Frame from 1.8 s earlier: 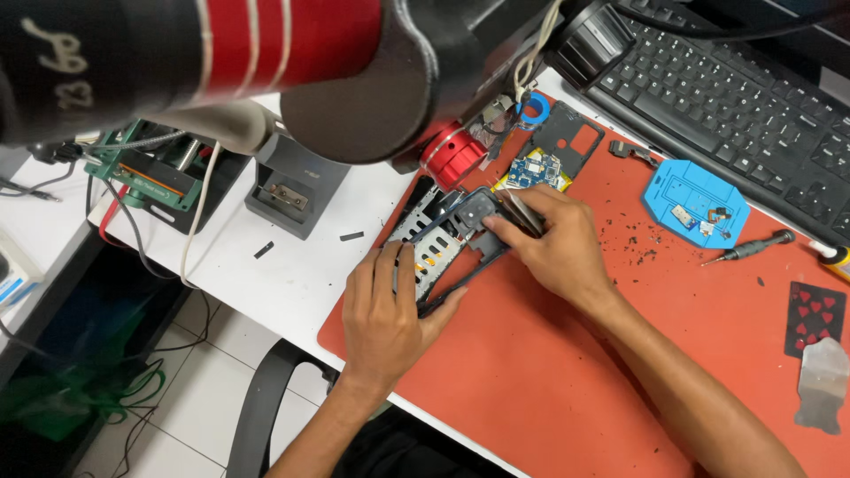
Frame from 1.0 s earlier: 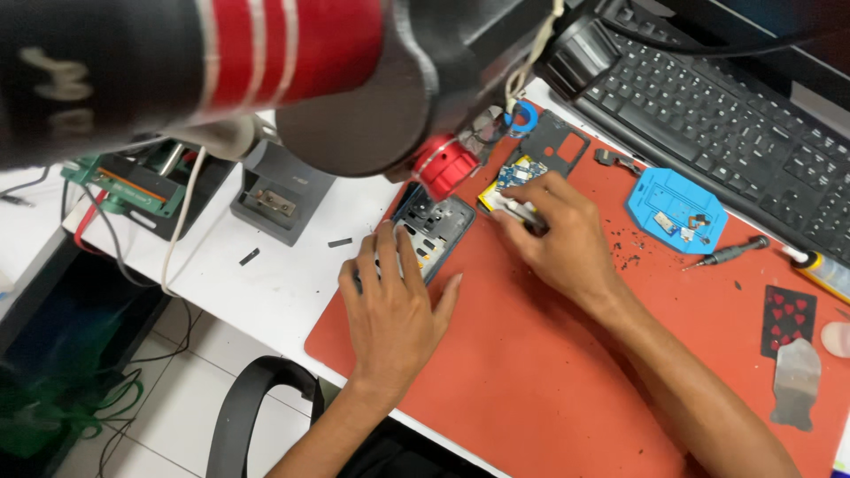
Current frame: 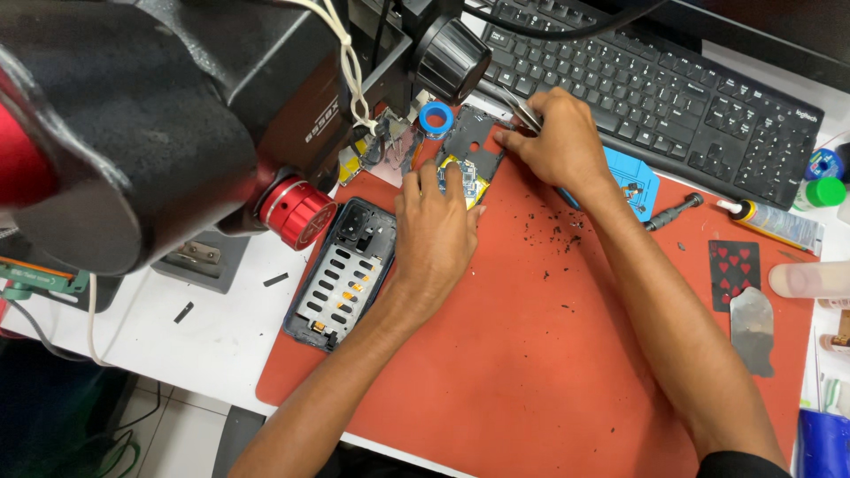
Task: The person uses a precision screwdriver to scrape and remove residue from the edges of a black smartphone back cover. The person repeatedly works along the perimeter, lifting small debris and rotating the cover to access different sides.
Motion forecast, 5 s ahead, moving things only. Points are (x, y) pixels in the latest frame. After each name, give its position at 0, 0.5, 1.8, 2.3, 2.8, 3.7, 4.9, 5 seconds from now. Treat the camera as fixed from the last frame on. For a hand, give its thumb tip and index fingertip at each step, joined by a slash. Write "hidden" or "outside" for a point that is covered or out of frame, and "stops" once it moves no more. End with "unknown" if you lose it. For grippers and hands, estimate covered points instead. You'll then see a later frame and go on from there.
black smartphone back cover: (467, 151) (472, 151) (654, 124) (690, 269) (631, 332) (609, 345) (583, 341) (583, 341)
metal precision tweezers: (522, 112) (521, 101) (744, 112) (724, 250) (680, 336) (671, 341) (649, 347) (650, 347)
left hand: (479, 210)/(452, 171) (467, 216)/(461, 179) (486, 191)/(471, 160) (598, 261)/(597, 189) (578, 363)/(599, 279) (551, 384)/(576, 316) (554, 381)/(562, 326) (554, 381)/(562, 328)
right hand: (499, 137)/(520, 129) (515, 130)/(526, 126) (707, 107)/(715, 124) (685, 242)/(694, 238) (642, 332)/(645, 322) (638, 333)/(636, 324) (612, 328)/(606, 332) (611, 327)/(605, 331)

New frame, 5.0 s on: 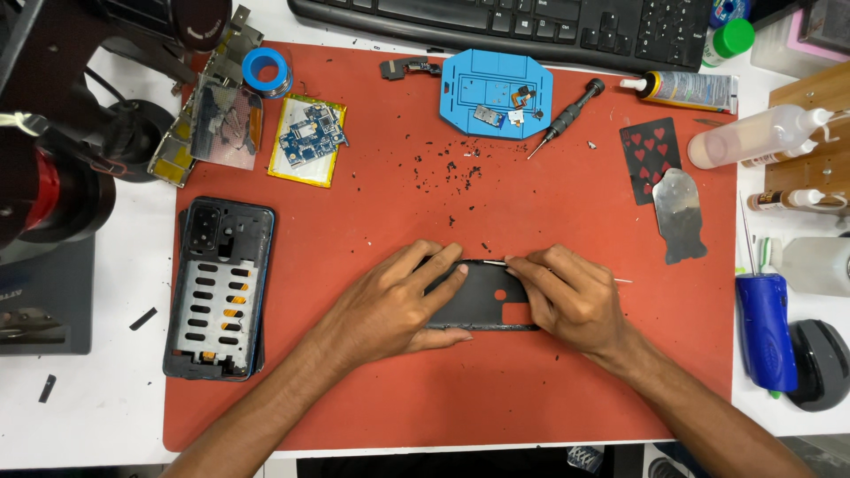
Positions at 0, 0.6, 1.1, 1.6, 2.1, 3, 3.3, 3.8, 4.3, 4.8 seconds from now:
metal precision tweezers: (555, 271) (555, 271) (558, 270) (561, 259) (559, 257) (560, 250) (565, 261) (566, 252) (563, 253) (561, 260)
left hand: (467, 335)/(464, 277) (467, 331)/(462, 277) (465, 331)/(463, 276) (463, 333)/(462, 279) (460, 334)/(460, 282) (461, 335)/(463, 276) (460, 334)/(464, 275) (459, 335)/(463, 279) (457, 334)/(464, 280) (448, 337)/(464, 284)
right hand: (513, 261)/(509, 267) (522, 266)/(506, 267) (530, 279)/(512, 270) (528, 259)/(523, 253) (530, 260)/(529, 254) (526, 256)/(528, 248) (536, 252)/(542, 258) (541, 255)/(534, 255) (536, 257)/(536, 249) (543, 261)/(537, 256)

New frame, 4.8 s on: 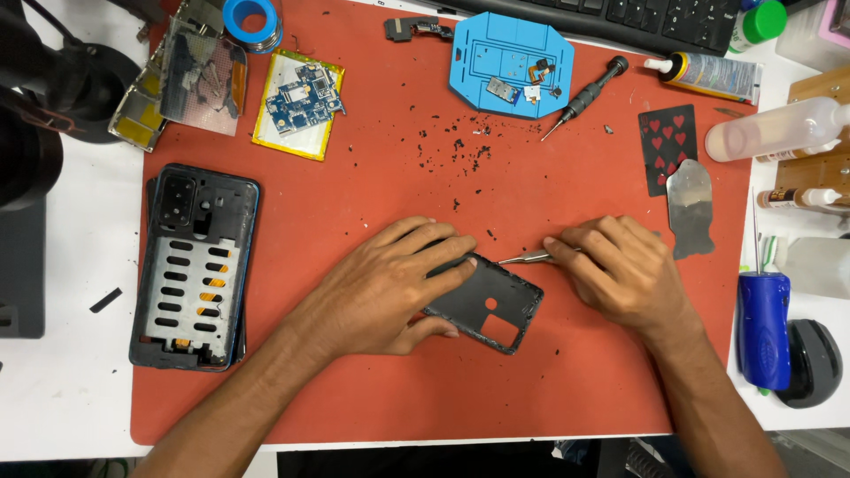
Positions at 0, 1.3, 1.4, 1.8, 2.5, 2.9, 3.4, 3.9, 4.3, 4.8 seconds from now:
black smartphone back cover: (466, 291) (452, 279) (451, 281) (453, 284) (460, 291) (457, 291) (458, 291) (458, 292) (459, 295) (460, 317)
metal precision tweezers: (574, 252) (567, 300) (563, 302) (562, 301) (577, 270) (573, 264) (557, 258) (524, 270) (496, 267) (507, 290)
left hand: (449, 329)/(468, 274) (495, 324)/(469, 325) (490, 319)/(462, 330) (458, 304)/(443, 318) (472, 198)/(457, 207) (454, 179)/(440, 170) (444, 346)/(458, 228) (447, 340)/(434, 237) (413, 341)/(383, 247) (406, 315)/(402, 262)
right hand: (554, 252)/(547, 246) (505, 309)/(517, 310) (504, 311)/(516, 312) (503, 304)/(527, 316) (509, 269)/(527, 246) (515, 259)/(522, 246) (508, 260)/(504, 240) (507, 268)/(498, 249) (481, 264)/(473, 250) (483, 289)/(482, 276)

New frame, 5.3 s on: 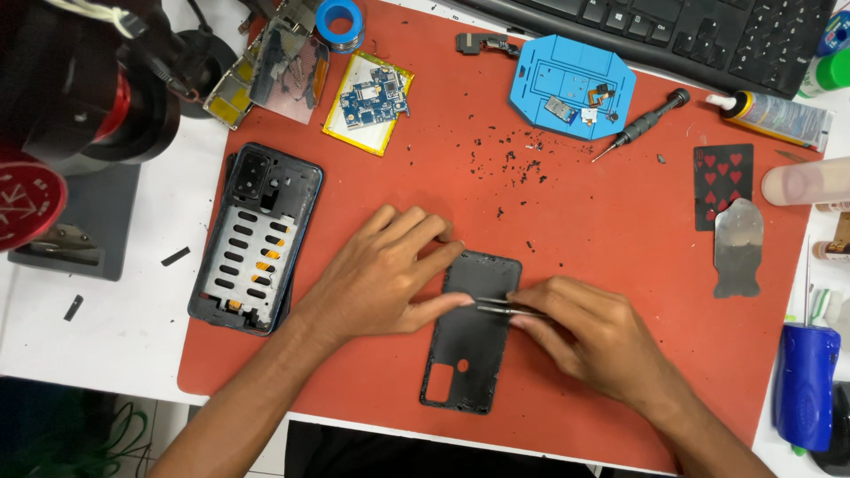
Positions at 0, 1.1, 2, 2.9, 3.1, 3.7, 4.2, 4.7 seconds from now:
black smartphone back cover: (470, 332) (476, 341) (474, 343) (474, 341) (473, 342) (474, 341) (418, 302) (417, 299)
metal precision tweezers: (538, 312) (577, 291) (579, 294) (581, 289) (582, 287) (591, 280) (580, 296) (583, 298)
left hand: (471, 298)/(455, 255) (488, 316)/(472, 291) (483, 330)/(491, 296) (496, 342)/(487, 297) (490, 344)/(483, 303) (515, 360)/(500, 306) (433, 350)/(482, 324) (476, 339)/(482, 291)
right hand: (511, 322)/(509, 302) (540, 278)/(544, 281) (544, 281)/(536, 279) (540, 280)/(533, 281) (551, 277)/(543, 288) (562, 276)/(550, 271) (555, 292)/(545, 290) (549, 299)/(559, 301)

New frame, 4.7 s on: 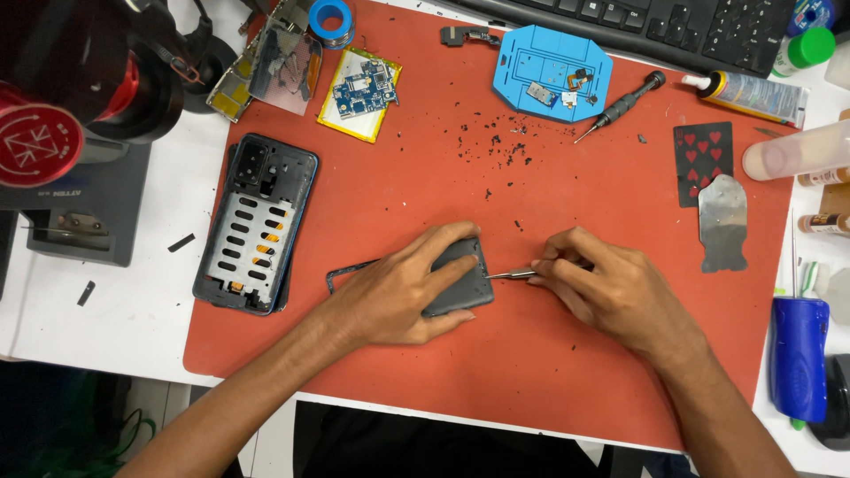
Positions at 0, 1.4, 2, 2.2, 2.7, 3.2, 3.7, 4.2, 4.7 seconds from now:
black smartphone back cover: (410, 280) (420, 264) stops
metal precision tweezers: (568, 271) (576, 251) (574, 256) (574, 261) (574, 258) (576, 252) (569, 260) (571, 262) (575, 254)
left hand: (467, 315)/(471, 268) (484, 294)/(494, 235) (484, 296)/(482, 245) (485, 294)/(480, 246) (484, 294)/(474, 248) (479, 298)/(475, 251) stops
right hand: (536, 273)/(546, 275) (549, 253)/(551, 251) (538, 268)/(546, 245) (548, 254)/(568, 268) (538, 261)/(553, 255) (532, 266)/(537, 239) (537, 258)/(550, 255) (547, 251)/(566, 269) (533, 264)/(541, 247)

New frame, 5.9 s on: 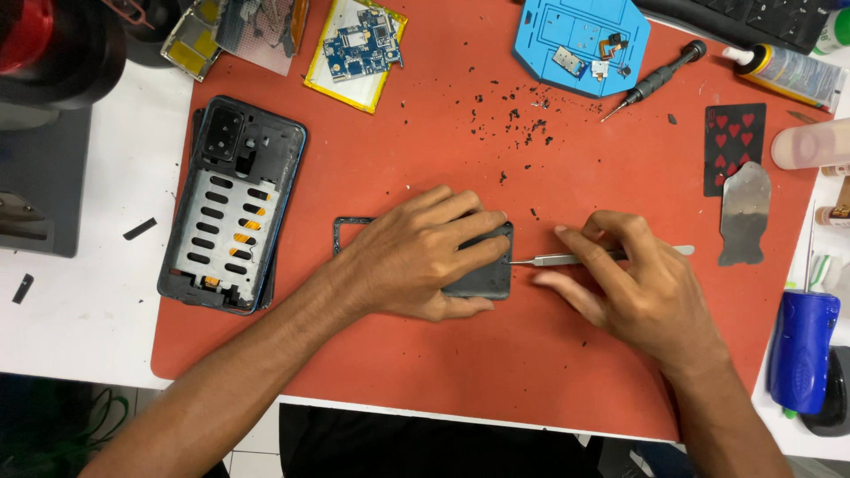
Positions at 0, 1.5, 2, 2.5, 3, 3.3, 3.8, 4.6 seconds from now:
metal precision tweezers: (602, 256) (597, 262) (594, 269) (593, 270) (597, 279) (595, 280) (589, 273) (587, 290)
left hand: (491, 295)/(498, 246) (494, 295)/(502, 243) (492, 296)/(502, 243) (511, 300)/(507, 250) (509, 273)/(501, 273) (513, 273)/(496, 280) (509, 270)/(498, 275) (514, 274)/(504, 281)
right hand: (548, 263)/(568, 245) (558, 253)/(587, 262) (571, 247)/(593, 266) (547, 259)/(539, 253) (528, 270)/(545, 276) (530, 271)/(559, 288) (530, 265)/(549, 281) (527, 277)/(543, 303)

